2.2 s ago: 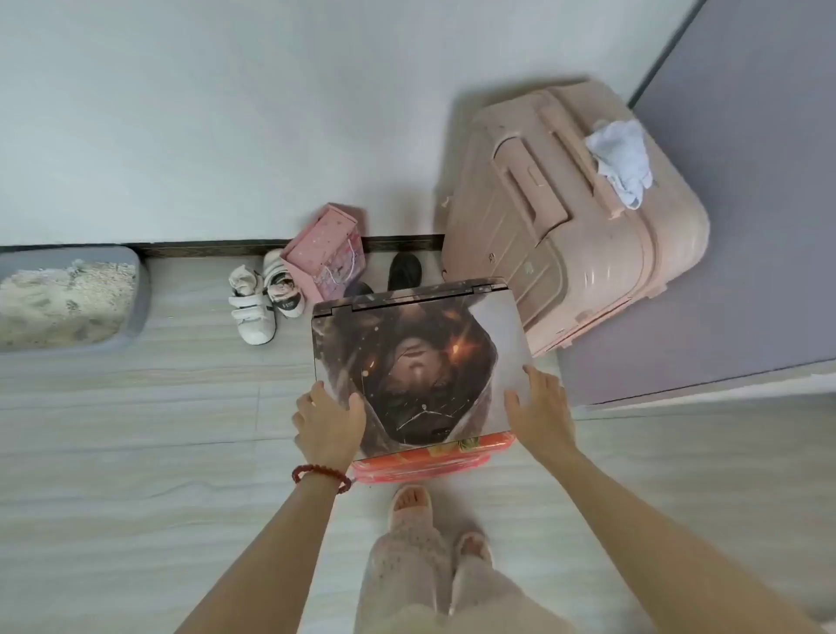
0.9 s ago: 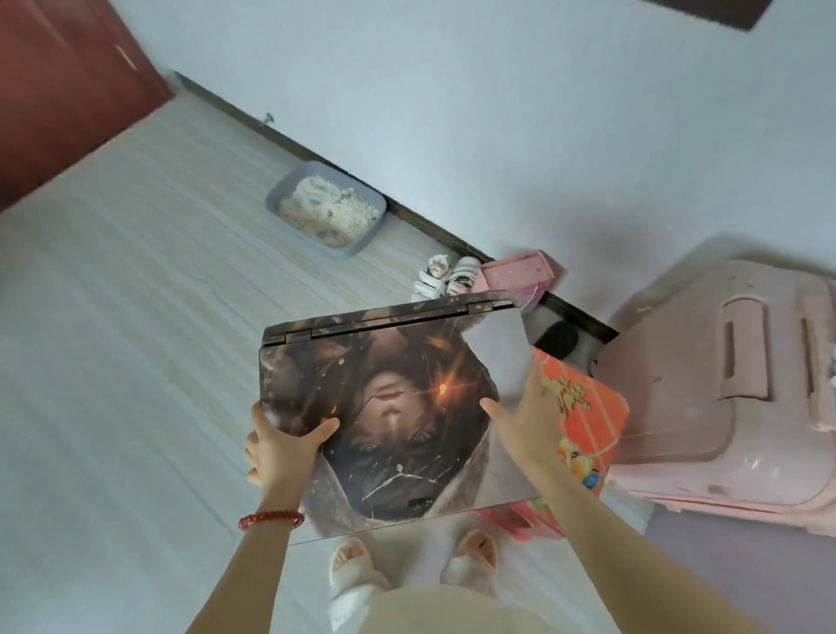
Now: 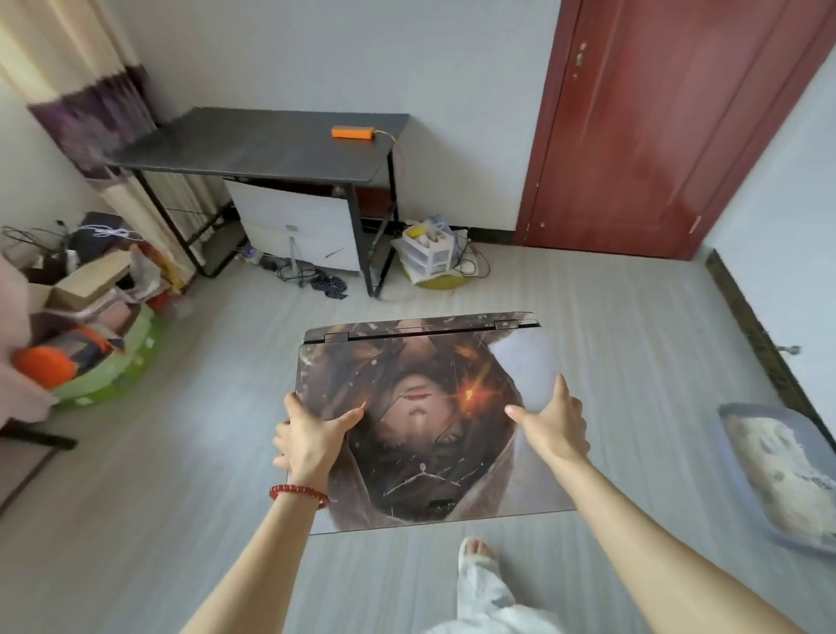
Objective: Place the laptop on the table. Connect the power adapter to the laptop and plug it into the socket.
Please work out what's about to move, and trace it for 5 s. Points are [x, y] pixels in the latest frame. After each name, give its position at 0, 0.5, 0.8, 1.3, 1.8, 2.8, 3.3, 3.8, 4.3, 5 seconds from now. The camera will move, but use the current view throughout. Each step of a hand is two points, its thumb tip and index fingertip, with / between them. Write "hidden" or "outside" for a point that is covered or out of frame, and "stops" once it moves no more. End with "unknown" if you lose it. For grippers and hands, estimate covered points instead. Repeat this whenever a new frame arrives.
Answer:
laptop with printed portrait lid: [426, 421] [321, 247] [277, 204] [234, 140] [241, 137] [256, 140] stops
left hand: [362, 405]/[305, 399] [263, 232]/[219, 242] [226, 189]/[184, 197] [191, 120]/[161, 127] [207, 120]/[188, 126] [233, 128]/[222, 127] [235, 128]/[225, 128] [236, 131]/[236, 126] [210, 137]/[208, 135] [38, 199]/[37, 204]
right hand: [507, 404]/[557, 372] [370, 217]/[401, 195] [318, 179]/[344, 163] [264, 121]/[288, 111] [267, 121]/[283, 123] [280, 127]/[291, 131] [285, 128]/[295, 131] [276, 132]/[292, 128] [239, 137]/[245, 136] [82, 184]/[80, 191]

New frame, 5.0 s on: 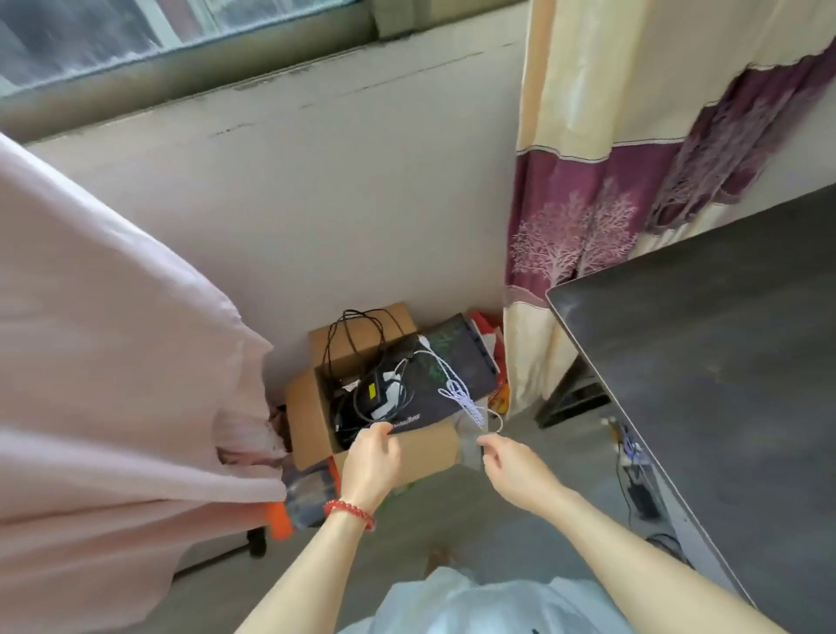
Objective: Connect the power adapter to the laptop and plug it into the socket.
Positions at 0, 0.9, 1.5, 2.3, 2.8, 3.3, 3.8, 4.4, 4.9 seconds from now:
black power adapter with cables: [370, 395] [359, 369] [431, 273] hidden hidden hidden hidden outside outside
left hand: [391, 438]/[388, 422] [359, 347]/[357, 357] [388, 109]/[375, 153] unknown
right hand: [487, 452]/[476, 436] [440, 342]/[436, 325] [407, 209]/[425, 115] unknown

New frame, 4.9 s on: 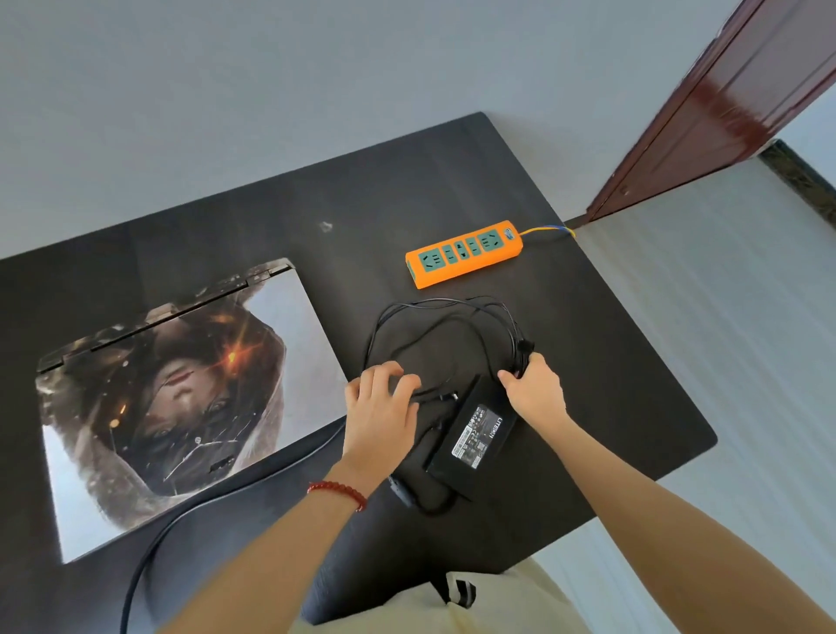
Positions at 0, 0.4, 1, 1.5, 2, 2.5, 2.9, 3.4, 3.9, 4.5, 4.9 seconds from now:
black power adapter with cables: [475, 437] [483, 440] [479, 448] [420, 421] hidden hidden hidden hidden [416, 406] [413, 440] [415, 451]
left hand: [406, 411]/[409, 391] [415, 425]/[413, 408] [409, 294]/[397, 295] [234, 269]/[245, 274] [198, 296]/[191, 283] [188, 288]/[207, 292] [188, 300]/[195, 302] [186, 298]/[194, 302] [208, 392]/[195, 370] [154, 582]/[170, 585] [174, 435]/[188, 462]
right hand: [501, 370]/[520, 367] [513, 383]/[531, 355] [413, 253]/[396, 248] [327, 82]/[296, 108] [201, 208]/[198, 215] [215, 264]/[211, 273] [213, 270]/[208, 279] [227, 281]/[205, 278] [326, 360]/[307, 338] [244, 590]/[235, 568] [296, 479]/[291, 513]

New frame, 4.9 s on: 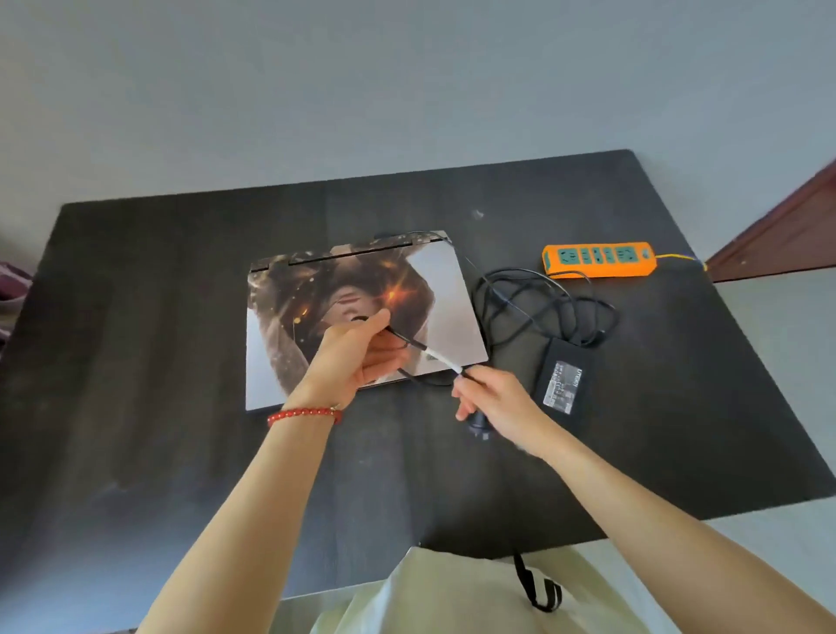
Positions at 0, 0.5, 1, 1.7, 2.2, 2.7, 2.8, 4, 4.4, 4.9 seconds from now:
black power adapter with cables: [563, 386] [548, 392] [555, 393] [530, 155] [518, 204] [506, 221] [502, 221] [546, 199] [551, 172] [570, 163]
left hand: [391, 313]/[397, 336] [580, 370]/[537, 314] [591, 381]/[561, 326] [569, 109]/[507, 78] [545, 178]/[505, 151] [550, 206]/[520, 168] [572, 247]/[549, 203] [582, 125]/[578, 137] [620, 116]/[607, 113] [597, 190]/[566, 163]
right hand: [460, 380]/[459, 400] [702, 354]/[685, 346] [700, 338]/[684, 327] [673, 148]/[657, 140] [619, 200]/[608, 200] [632, 209]/[621, 206] [635, 214]/[625, 209] [681, 155]/[669, 149] [697, 128]/[682, 126] [676, 114]/[672, 104]

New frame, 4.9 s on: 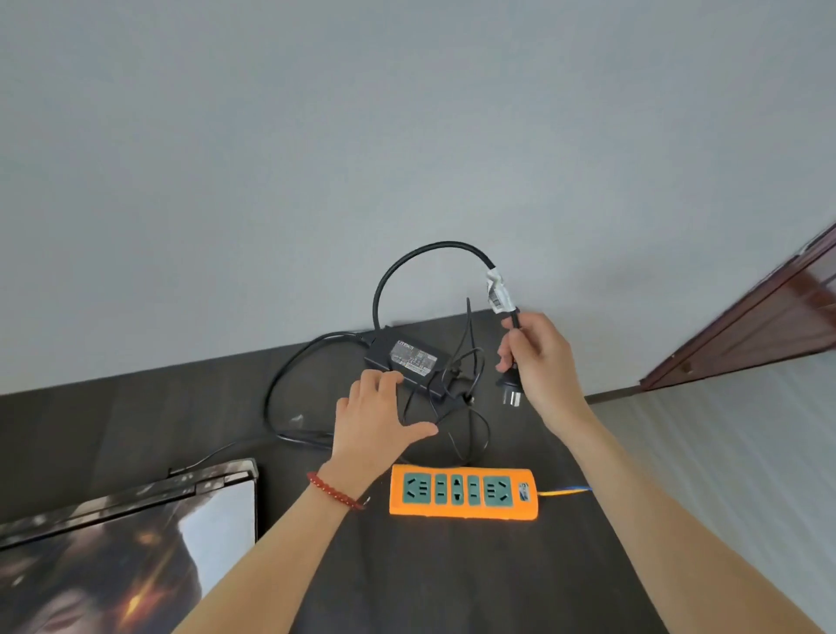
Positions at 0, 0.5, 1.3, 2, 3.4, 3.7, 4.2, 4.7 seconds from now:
left hand: [434, 419]/[398, 371] [391, 408]/[404, 402] [338, 405]/[345, 409] [341, 446]/[346, 430] [399, 501]/[391, 461] [388, 511]/[384, 474] [333, 491]/[326, 457] [342, 425]/[342, 441]
right hand: [513, 331]/[500, 325] [465, 368]/[478, 387] [474, 411]/[474, 439] [453, 456]/[447, 458] [418, 456]/[432, 456] [406, 487]/[415, 475] [414, 489]/[418, 474] [415, 483]/[416, 476]

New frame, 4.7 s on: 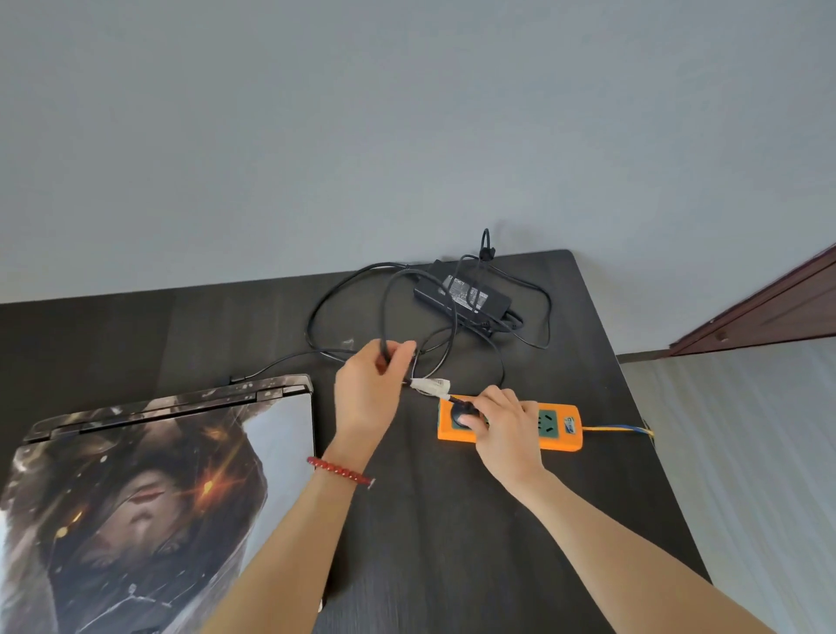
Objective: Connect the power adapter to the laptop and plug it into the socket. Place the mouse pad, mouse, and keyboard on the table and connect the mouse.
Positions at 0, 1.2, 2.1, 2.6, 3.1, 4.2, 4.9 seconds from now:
black power adapter with cables: [462, 297] [465, 293] [470, 287] [482, 366] hidden hidden hidden
left hand: [408, 342]/[407, 357] [391, 339]/[358, 297] [435, 278]/[433, 306] [178, 551]/[179, 507] unknown
right hand: [467, 406]/[466, 401] [501, 351]/[513, 313] [564, 325]/[555, 312] [327, 513]/[302, 494] outside outside outside

